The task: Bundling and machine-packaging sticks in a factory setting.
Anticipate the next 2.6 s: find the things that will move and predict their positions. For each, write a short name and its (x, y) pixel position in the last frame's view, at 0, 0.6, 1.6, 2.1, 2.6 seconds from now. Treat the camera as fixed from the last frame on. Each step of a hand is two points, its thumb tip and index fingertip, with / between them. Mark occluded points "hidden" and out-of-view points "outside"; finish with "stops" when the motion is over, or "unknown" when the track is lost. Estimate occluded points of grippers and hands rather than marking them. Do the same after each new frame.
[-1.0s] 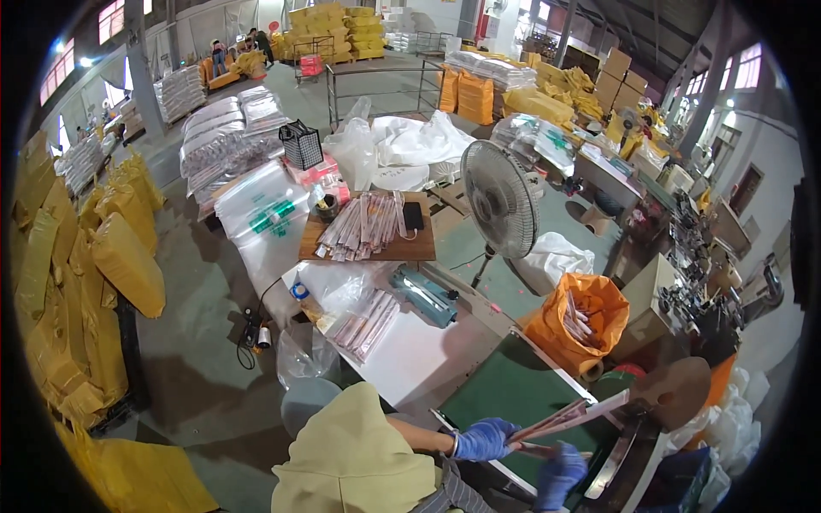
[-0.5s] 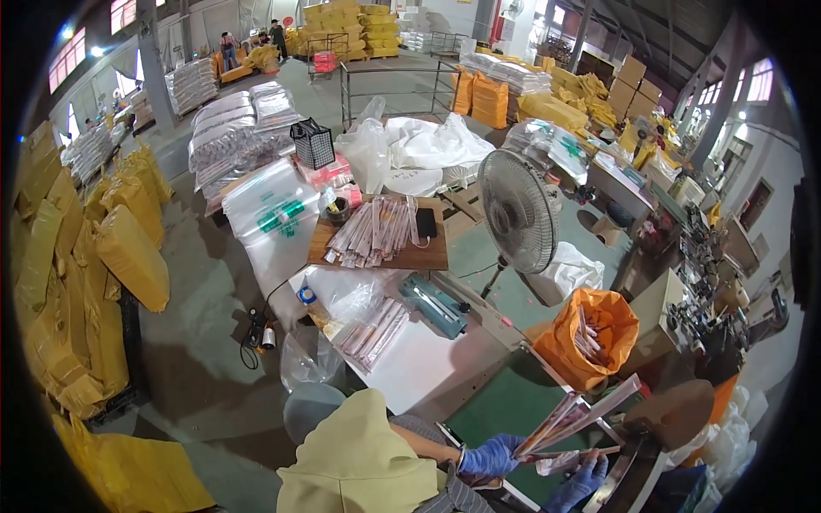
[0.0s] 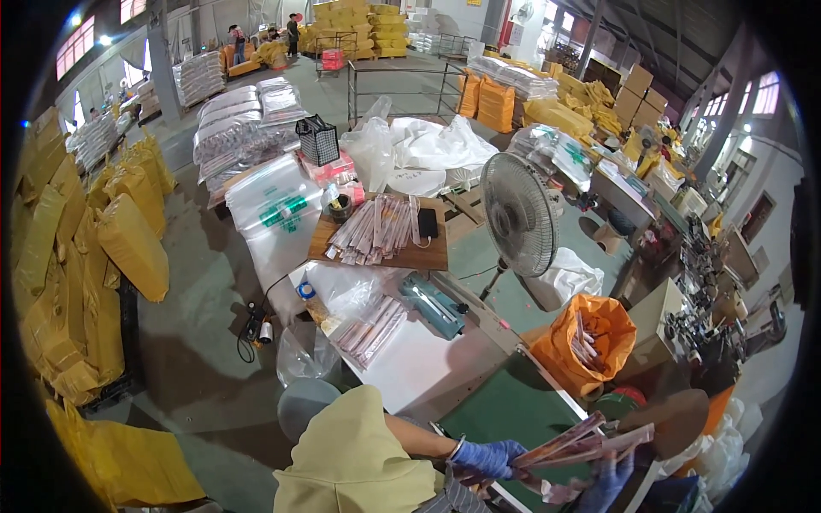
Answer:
bunch of paper-sleeved sticks and torn wrappers: (567, 451) (543, 450) outside outside outside
left hand: (523, 474)/(525, 468) (517, 469)/(510, 467) outside outside outside
right hand: (620, 450)/(626, 440) (629, 462)/(633, 468) unknown

